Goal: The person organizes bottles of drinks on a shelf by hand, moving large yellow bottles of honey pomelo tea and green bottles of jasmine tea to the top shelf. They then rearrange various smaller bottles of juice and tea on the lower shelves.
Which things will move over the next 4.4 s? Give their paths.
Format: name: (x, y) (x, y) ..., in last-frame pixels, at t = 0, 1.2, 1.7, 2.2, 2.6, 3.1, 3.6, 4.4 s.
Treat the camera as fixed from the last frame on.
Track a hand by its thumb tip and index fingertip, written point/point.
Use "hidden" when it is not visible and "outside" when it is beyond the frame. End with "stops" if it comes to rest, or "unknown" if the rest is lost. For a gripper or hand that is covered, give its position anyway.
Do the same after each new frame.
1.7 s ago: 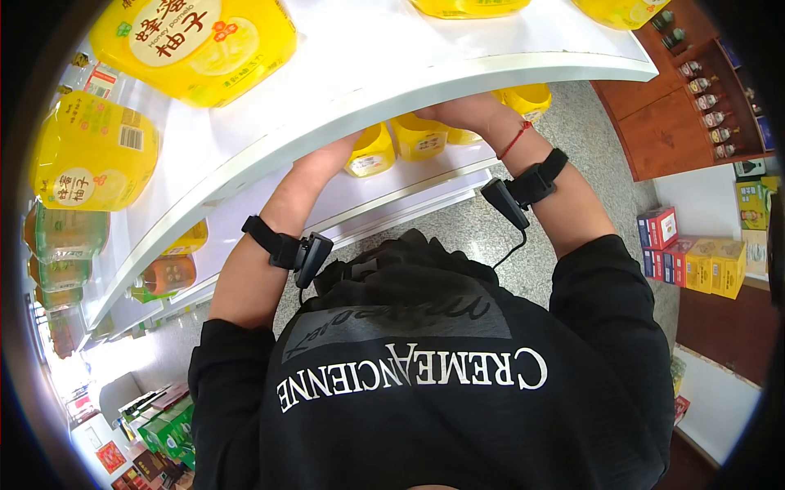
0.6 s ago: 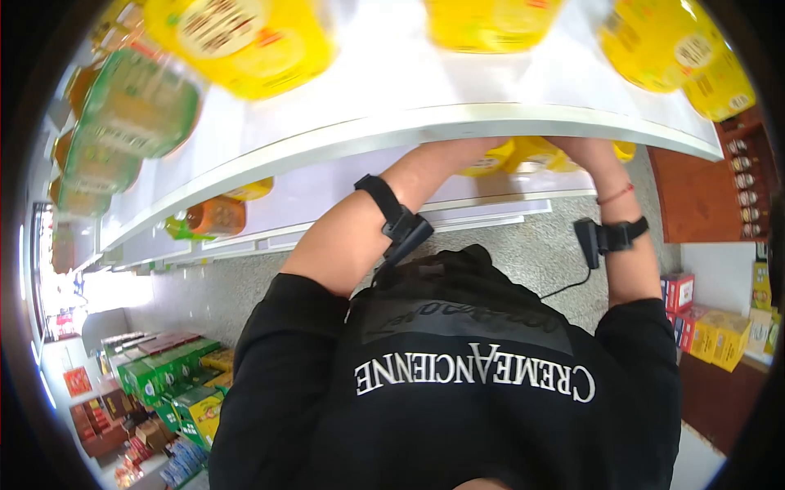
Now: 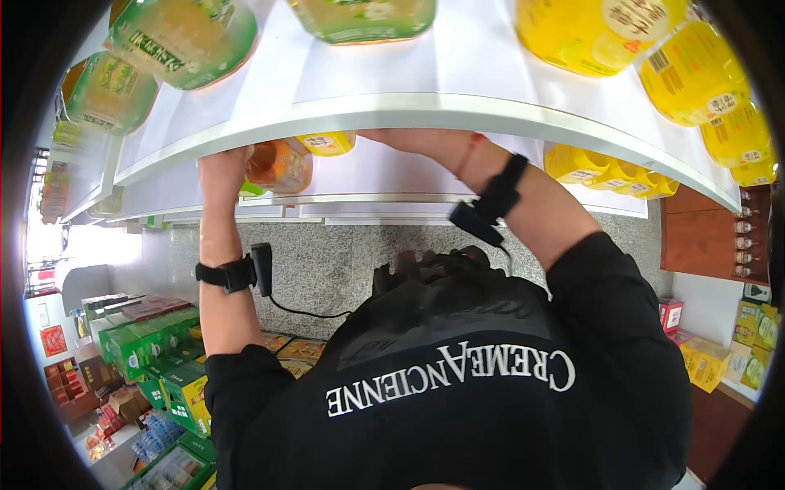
yellow honey pomelo bottle: (326, 142) (512, 156) (532, 159) (542, 161) (541, 161) (535, 158) (523, 158) (523, 158)
orange drink bottle: (278, 167) (411, 148) (486, 150) (492, 152) (501, 155) (497, 158) (448, 146) (448, 146)
bright green drink bottle: (251, 186) (251, 186) (251, 186) (251, 186) (251, 186) (251, 186) (234, 176) (229, 176)
left hand: (246, 133)/(238, 129) (404, 112)/(397, 97) (485, 106)/(481, 84) (495, 109)/(486, 87) (503, 111)/(496, 91) (511, 134)/(501, 114) (209, 138)/(203, 131) (218, 163)/(214, 151)
right hand: (357, 128)/(355, 112) (523, 131)/(525, 105) (544, 132)/(545, 109) (558, 126)/(555, 113) (555, 126)/(551, 115) (552, 135)/(554, 111) (342, 144)/(357, 126) (270, 122)/(270, 104)

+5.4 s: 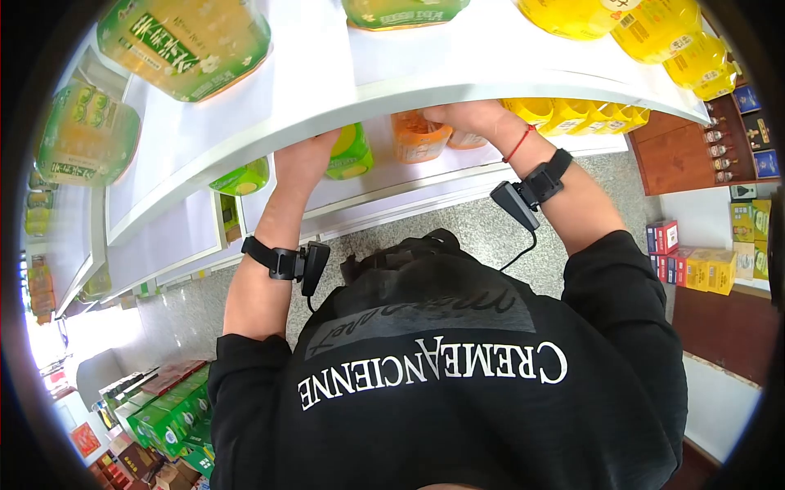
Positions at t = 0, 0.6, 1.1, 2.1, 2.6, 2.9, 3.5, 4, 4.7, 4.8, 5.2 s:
orange drink bottle: (467, 135) (489, 123) (482, 122) (482, 123) (473, 131) stops
bright green drink bottle: (347, 152) (371, 146) (371, 145) (372, 145) (370, 145) (372, 145) (375, 143) stops
left hand: (341, 120)/(327, 106) (369, 116)/(354, 102) (365, 121)/(347, 119) (367, 121)/(347, 120) (363, 120)/(345, 118) (367, 115)/(349, 109) (369, 116)/(354, 105) (371, 113)/(355, 101) stops
right hand: (424, 112)/(426, 92) (478, 79)/(484, 57) (484, 98)/(485, 71) (483, 90)/(480, 66) (425, 117)/(422, 96) (420, 107)/(420, 92) stops

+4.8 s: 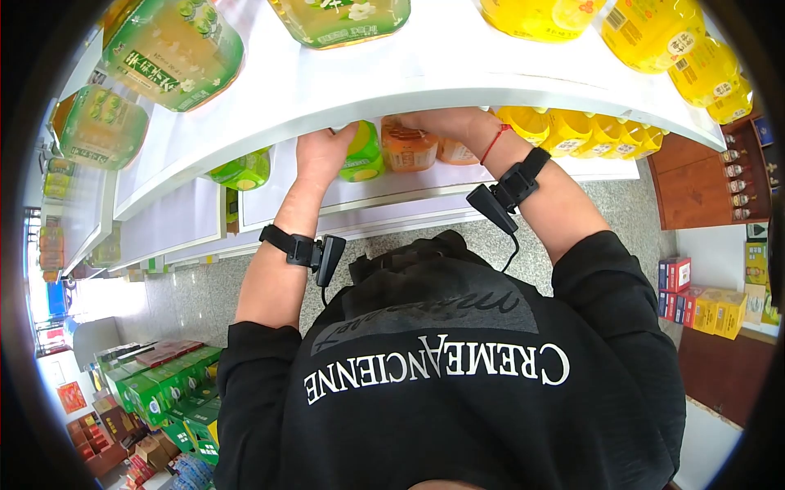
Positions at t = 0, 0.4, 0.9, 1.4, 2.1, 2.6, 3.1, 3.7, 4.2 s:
orange drink bottle: (408, 143) (409, 143) (409, 143) (404, 145) (392, 148) stops
bright green drink bottle: (242, 170) (242, 170) (242, 170) (242, 170) (231, 182) (256, 178) (298, 182) stops
left hand: (355, 125)/(342, 117) (356, 125)/(343, 116) (355, 124)/(343, 112) (355, 124)/(342, 112) (174, 167)/(167, 153) (202, 147)/(194, 127) (200, 142)/(199, 124) (215, 157)/(215, 146) (213, 168)/(213, 156)
right hand: (400, 119)/(402, 103) (402, 118)/(404, 99) (405, 115)/(407, 102) (403, 116)/(403, 100) (208, 165)/(202, 147) (228, 175)/(229, 156) (257, 183)/(261, 163) (260, 179)/(262, 161) (255, 164)/(254, 142)

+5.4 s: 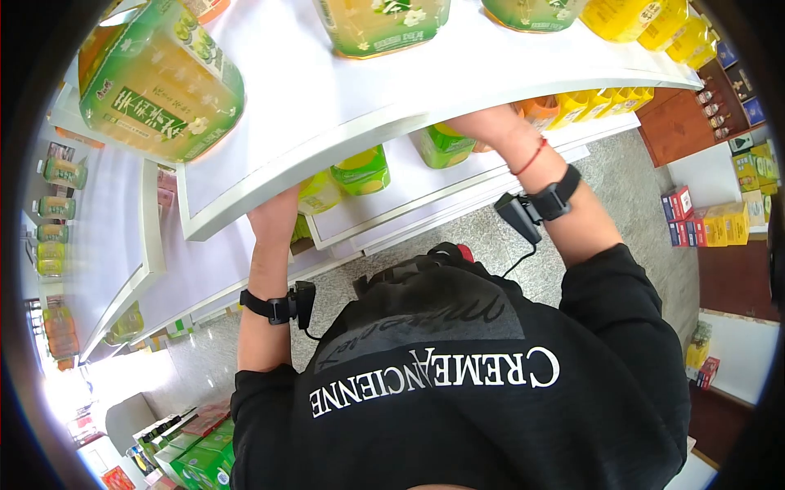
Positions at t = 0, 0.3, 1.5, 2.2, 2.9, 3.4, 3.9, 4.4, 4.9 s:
orange drink bottle: (538, 113) (538, 113) (538, 113) (538, 113) (536, 114) (534, 115) (516, 118) (509, 120) (505, 120)
orange drink bottle: (487, 141) (487, 141) (487, 141) (487, 141) (503, 120) (491, 122) (485, 124) (471, 129) (470, 130)
bright green drink bottle: (443, 145) (448, 141) (424, 149) (424, 150) (439, 140) stops
left hand: (300, 165)/(284, 149) (349, 150)/(332, 135) (355, 145)/(345, 135) (357, 145)/(347, 136) (520, 112)/(491, 105) (512, 97)/(492, 85) (508, 97)/(492, 88) (496, 103)/(478, 92) (497, 102)/(478, 92)
right hand: (415, 100)/(413, 75) (458, 116)/(458, 92) (421, 112)/(415, 90) (420, 119)/(416, 90) (550, 94)/(553, 85) (544, 90)/(545, 75) (526, 89)/(524, 73) stops

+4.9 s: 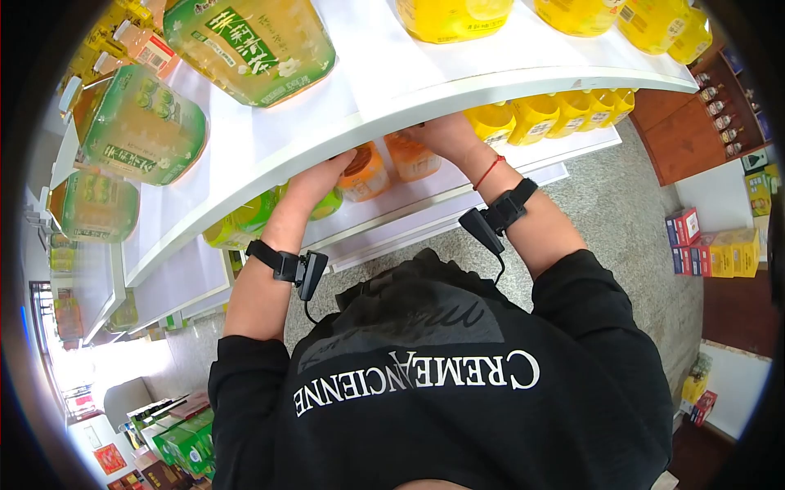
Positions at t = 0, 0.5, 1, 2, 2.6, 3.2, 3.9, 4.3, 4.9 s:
yellow honey pomelo bottle: (491, 124) (491, 124) (535, 115) (518, 122) (502, 126) (492, 129) (487, 132) (497, 128) (484, 123)
yellow honey pomelo bottle: (532, 119) (521, 115) (551, 116) (555, 117) (538, 120) (528, 123) (519, 128) stops
orange drink bottle: (412, 154) (429, 151) stops
left hand: (355, 151)/(343, 141) (366, 129)/(353, 110) (492, 121)/(463, 120) (487, 106)/(475, 90) (479, 105)/(466, 88) (479, 105)/(466, 88) (483, 103)/(476, 86) (505, 99)/(489, 85) (593, 95)/(579, 77)
right hand: (401, 126)/(406, 105) (494, 104)/(507, 106) (547, 103)/(560, 90) (529, 96)/(536, 92) (521, 96)/(528, 91) (519, 96)/(524, 88) (514, 94)/(522, 78) (557, 92)/(555, 79) (605, 89)/(604, 77)

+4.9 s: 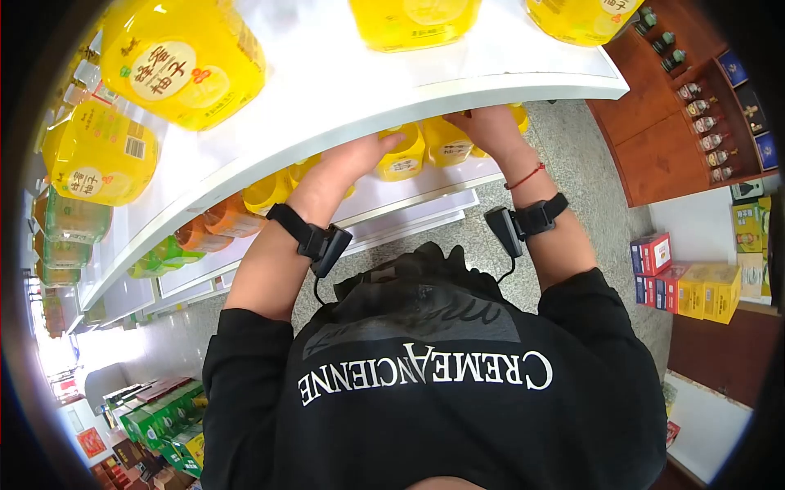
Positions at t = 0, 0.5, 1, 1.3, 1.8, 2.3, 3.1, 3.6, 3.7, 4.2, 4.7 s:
yellow honey pomelo bottle: (400, 152) (394, 153) (390, 155) (384, 156) (385, 156) (384, 157) (383, 158) (371, 164) stops
yellow honey pomelo bottle: (448, 141) (449, 140) (445, 141) (445, 141) (442, 142) (440, 143) (437, 143) (399, 159) (403, 161) (377, 170) (377, 170)
left hand: (399, 134)/(385, 111) (390, 132)/(380, 113) (386, 134)/(373, 115) (383, 135)/(369, 117) (384, 135)/(369, 117) (382, 136)/(369, 117) (370, 135)/(356, 116) (195, 263)/(196, 255) (189, 291)/(190, 283) (176, 384)/(176, 377) (167, 400)/(167, 396)
right hand: (446, 114)/(456, 95) (446, 117)/(453, 95) (441, 118)/(448, 99) (441, 119)/(448, 100) (434, 117)/(441, 96) (434, 118)/(439, 98) (437, 119)/(442, 102) (364, 142)/(366, 118) (373, 130)/(378, 108) (214, 246)/(211, 233) (162, 307)/(160, 300)

